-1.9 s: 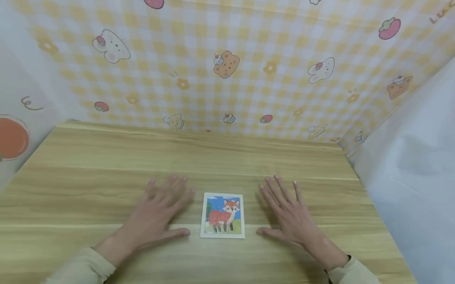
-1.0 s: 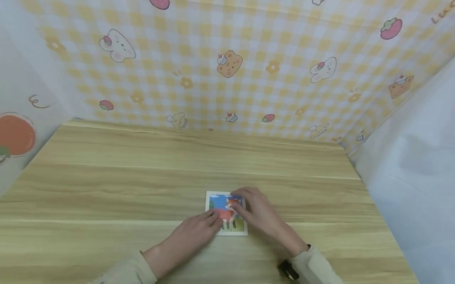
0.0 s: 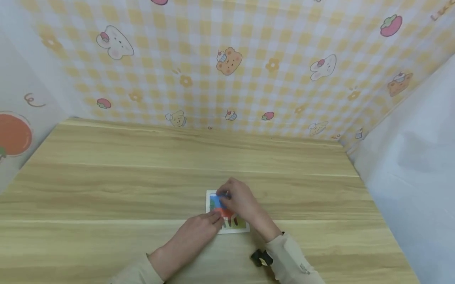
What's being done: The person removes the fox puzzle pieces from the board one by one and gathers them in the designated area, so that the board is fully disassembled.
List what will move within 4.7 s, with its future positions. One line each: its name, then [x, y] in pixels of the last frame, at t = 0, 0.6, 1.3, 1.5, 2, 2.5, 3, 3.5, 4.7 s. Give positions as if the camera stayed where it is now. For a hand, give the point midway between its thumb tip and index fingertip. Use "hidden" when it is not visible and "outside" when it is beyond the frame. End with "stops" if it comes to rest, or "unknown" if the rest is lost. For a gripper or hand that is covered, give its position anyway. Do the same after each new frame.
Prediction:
blue puzzle piece with cloud and treetop: [215, 200] [215, 200] [216, 200] [215, 200] [216, 199] [229, 188] [250, 184] [252, 184] hidden
right hand: [215, 199] [216, 198] [215, 198] [213, 200] [214, 200] [229, 190] [249, 186] [252, 186] [228, 197]

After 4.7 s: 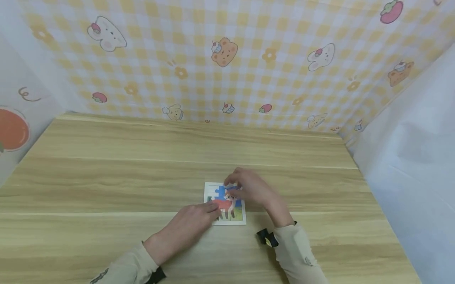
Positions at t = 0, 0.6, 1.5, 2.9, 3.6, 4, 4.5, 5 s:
right hand: [224, 190] [216, 195] [221, 191] [223, 191] stops

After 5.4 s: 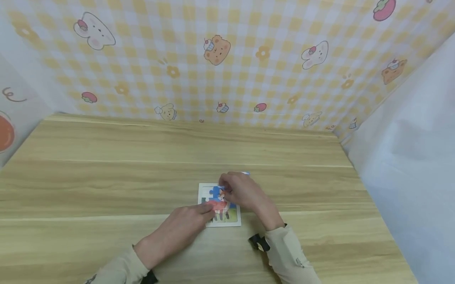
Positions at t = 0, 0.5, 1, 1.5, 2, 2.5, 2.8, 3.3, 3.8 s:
blue puzzle piece with fox ear: [217, 192] [219, 188] [252, 172] [259, 177] stops
right hand: [219, 192] [222, 188] [255, 174] [261, 177] [261, 178] [261, 177] [262, 176] [248, 175] [225, 194]

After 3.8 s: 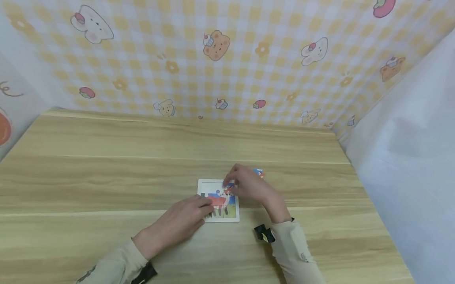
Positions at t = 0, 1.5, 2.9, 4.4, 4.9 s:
puzzle piece with fox face and sky: [230, 189] [229, 187] [229, 188] [272, 174] [272, 175]
right hand: [224, 190] [227, 188] [229, 190] [272, 176] [272, 177]

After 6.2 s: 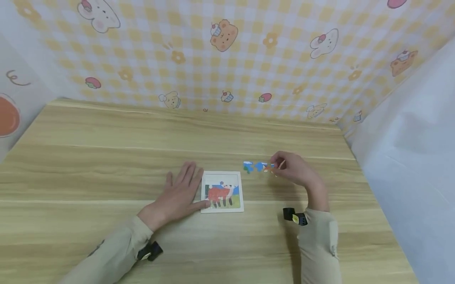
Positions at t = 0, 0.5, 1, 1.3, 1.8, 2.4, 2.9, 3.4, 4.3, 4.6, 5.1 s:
puzzle piece with red fox rump and tree: [211, 192] [211, 192] [211, 192] [211, 192] [212, 191] [212, 191] [212, 191] [212, 192] [212, 191] [212, 188] [220, 181]
right hand: [270, 169] [220, 192] [214, 193] [214, 193] [214, 189] [214, 189] [213, 190] [212, 191] [213, 191] [214, 189] [222, 182]

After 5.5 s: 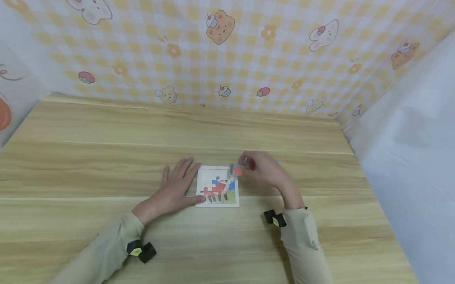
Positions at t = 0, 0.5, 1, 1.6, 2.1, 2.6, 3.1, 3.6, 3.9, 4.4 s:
puzzle piece with red fox rump and tree: [237, 170] [247, 175] [249, 177] [248, 176] [248, 175] [249, 175] hidden hidden hidden hidden
right hand: [239, 170] [251, 175] [253, 177] [251, 177] [250, 177] [251, 175] [230, 180] [219, 188] stops

